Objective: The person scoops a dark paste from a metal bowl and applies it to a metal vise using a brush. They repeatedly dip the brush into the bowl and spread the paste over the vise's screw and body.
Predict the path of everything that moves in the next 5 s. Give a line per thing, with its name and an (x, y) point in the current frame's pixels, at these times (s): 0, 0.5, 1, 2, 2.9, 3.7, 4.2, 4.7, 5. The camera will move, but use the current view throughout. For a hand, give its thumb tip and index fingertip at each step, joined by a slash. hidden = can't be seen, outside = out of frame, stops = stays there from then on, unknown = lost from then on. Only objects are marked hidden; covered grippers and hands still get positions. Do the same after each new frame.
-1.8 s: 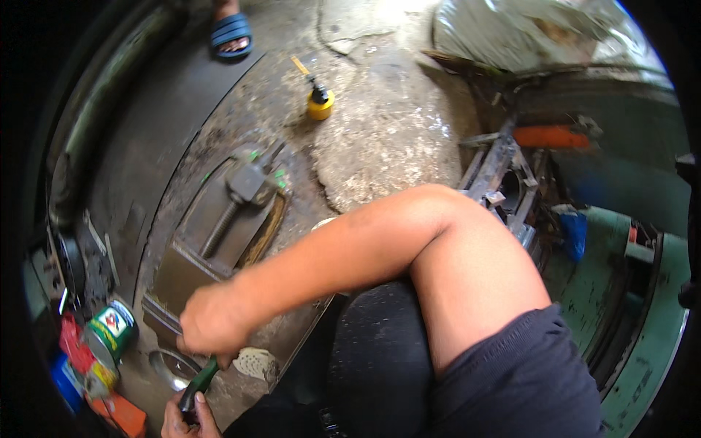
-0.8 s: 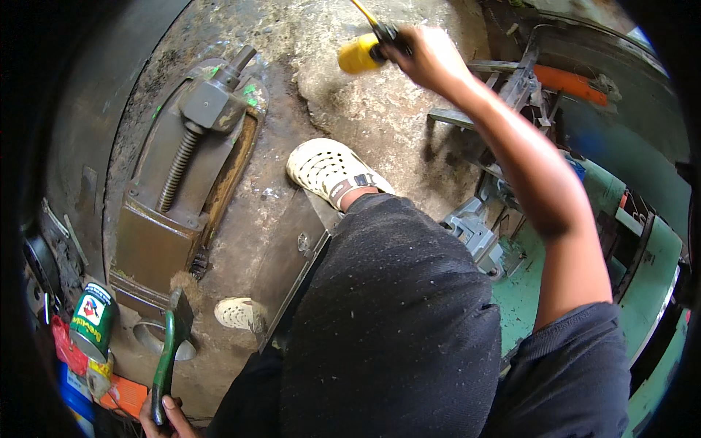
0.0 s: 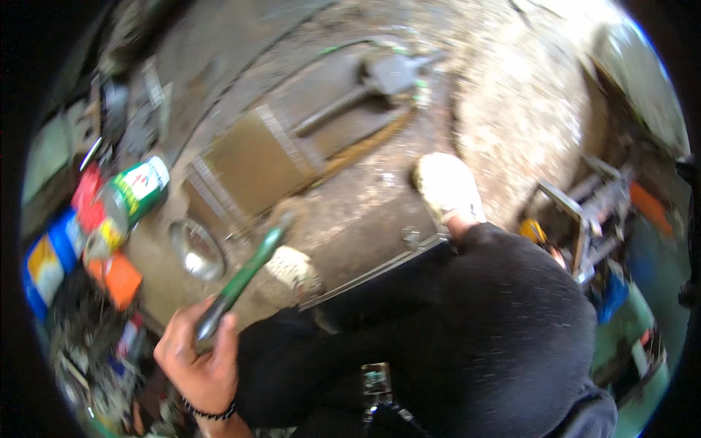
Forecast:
green-handled paintbrush: (250, 270) (207, 259) (182, 252) (189, 223) (178, 248) (377, 98) (376, 135) (384, 133) (385, 133)
left hand: (226, 320)/(210, 309) (215, 351)/(218, 343) (149, 391)/(141, 369) (193, 391)/(187, 386) (179, 388)/(159, 365) (212, 381)/(184, 350) (225, 382)/(193, 342) (225, 386)/(192, 348) (226, 382)/(193, 341)
right hand: (543, 258)/(548, 250) (483, 130)/(450, 63) (177, 257)/(181, 243) (179, 210)/(190, 219) (182, 257)/(185, 246) (383, 79)/(379, 83) (393, 157)/(380, 146) (407, 165)/(386, 145) (407, 163)/(389, 146)

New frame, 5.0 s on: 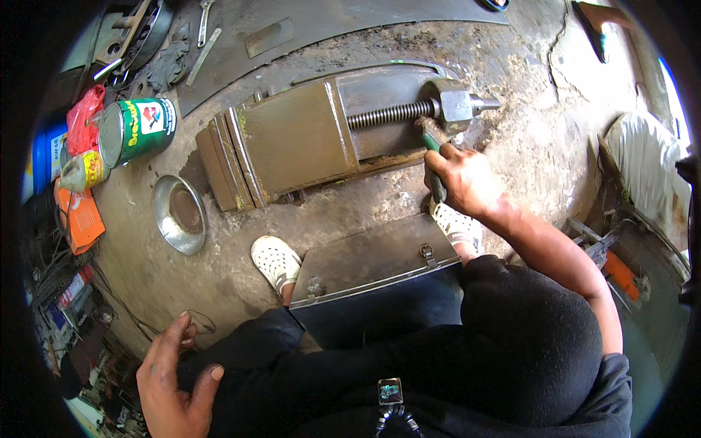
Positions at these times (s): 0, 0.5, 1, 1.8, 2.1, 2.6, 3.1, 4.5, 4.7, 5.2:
green-handled paintbrush: (433, 153) (427, 153) (459, 95) (421, 56) (427, 54) (425, 58) (367, 83) (385, 76) (383, 70) (380, 63)
left hand: (215, 376)/(181, 314) (220, 372)/(187, 307) (225, 372)/(187, 306) (222, 382)/(191, 304) (222, 381)/(190, 303) (225, 380)/(188, 306) (226, 388)/(188, 310) (223, 388)/(188, 307) (226, 388)/(190, 308) (222, 384)/(192, 300)
right hand: (442, 185)/(433, 165) (437, 178)/(427, 165) (450, 87)/(459, 83) (412, 41)/(431, 49) (405, 50)/(432, 58) (410, 40)/(436, 56) (350, 84)/(365, 81) (373, 72)/(384, 78) (381, 71)/(385, 68) (375, 83)/(377, 79)

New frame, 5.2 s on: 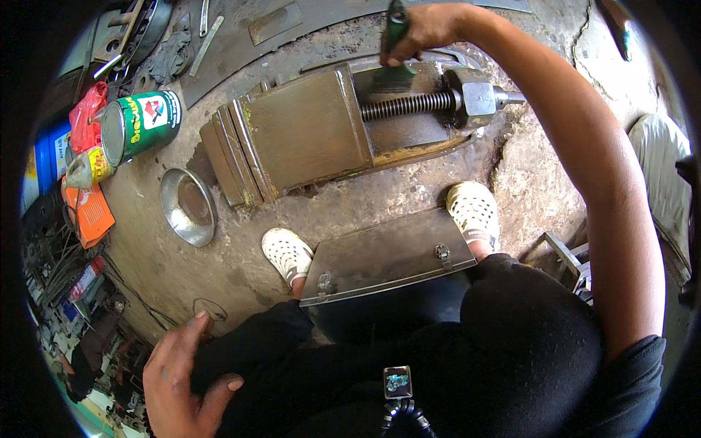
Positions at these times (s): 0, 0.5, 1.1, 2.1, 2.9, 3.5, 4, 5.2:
green-handled paintbrush: (395, 49) (405, 49) (387, 40) (460, 118) (471, 129) (456, 138) (449, 145) (387, 146)
right hand: (391, 71)/(393, 66) (396, 66)/(401, 58) (373, 38)/(383, 39) (452, 134)/(454, 124) (462, 136)/(471, 133) (452, 146)/(458, 139) (442, 149)/(451, 148) (386, 167)/(391, 153)

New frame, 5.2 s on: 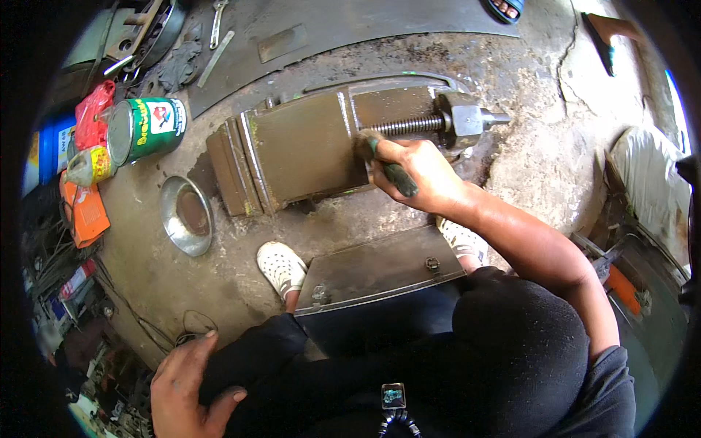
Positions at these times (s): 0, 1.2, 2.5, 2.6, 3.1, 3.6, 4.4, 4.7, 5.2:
green-handled paintbrush: (382, 158) (439, 68) (415, 51) (430, 61) (440, 62) (457, 132) (458, 173) (385, 180) (412, 158)
left hand: (236, 398)/(209, 331) (240, 400)/(205, 329) (235, 394)/(206, 324) (236, 395)/(205, 325) (239, 393)/(204, 320) (235, 398)/(201, 329) (248, 405)/(210, 336) (254, 402)/(221, 331) (260, 384)/(230, 313)
right hand: (381, 177)/(386, 164) (424, 57)/(439, 58) (408, 63)/(420, 58) (418, 58)/(431, 56) (426, 60)/(438, 63) (450, 130)/(456, 127) (456, 183)/(457, 177) (396, 194)/(390, 182) (406, 155)/(405, 156)

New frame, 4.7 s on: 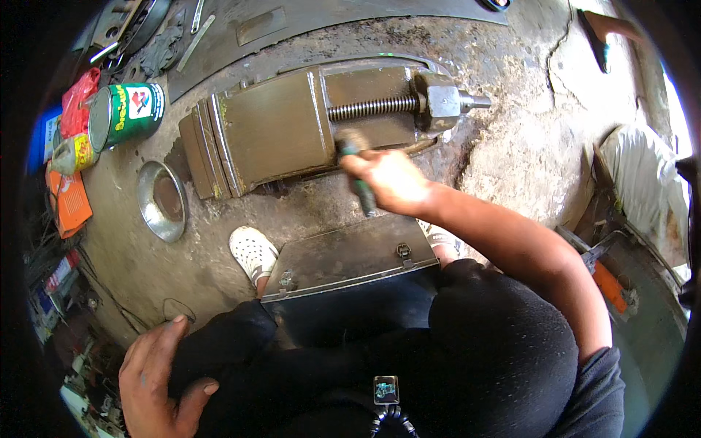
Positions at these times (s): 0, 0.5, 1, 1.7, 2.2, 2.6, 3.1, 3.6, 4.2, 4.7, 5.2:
green-handled paintbrush: (355, 166) (384, 144) (379, 145) (379, 141) (371, 63) (370, 67) (376, 66) (370, 63) (369, 55) (370, 60) (384, 142)
left hand: (210, 394)/(174, 318) (213, 375)/(181, 300) (208, 374)/(177, 304) unknown
right hand: (366, 181)/(360, 168) (377, 140)/(377, 142) (369, 149)/(374, 146) (367, 142)/(372, 137) (357, 60)/(358, 60) (357, 60)/(354, 64) (370, 53)/(361, 61) (376, 45)/(367, 52) (366, 44)/(361, 54) (362, 52)/(356, 61) (388, 131)/(375, 134)

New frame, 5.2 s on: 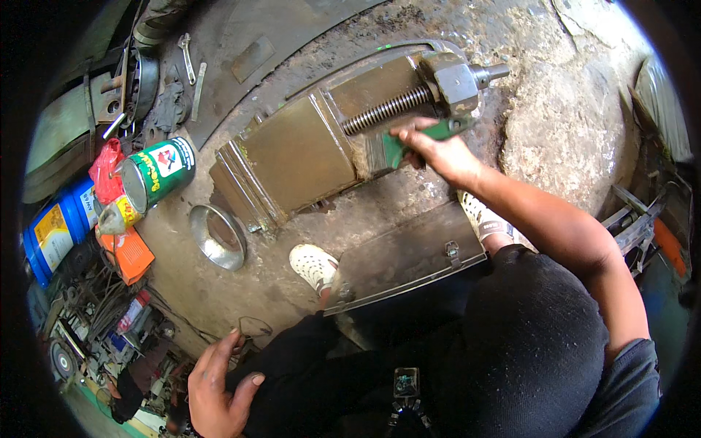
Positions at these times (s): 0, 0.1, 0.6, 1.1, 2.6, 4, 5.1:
green-handled paintbrush: (407, 142) (415, 145) (416, 150) (413, 143) (425, 158) (418, 162) (494, 153)
right hand: (407, 131)/(396, 135) (408, 128)/(398, 134) (410, 136)/(401, 139) (411, 136)/(402, 142) (423, 146)/(417, 153) (425, 178)/(417, 164) (498, 170)/(490, 159)

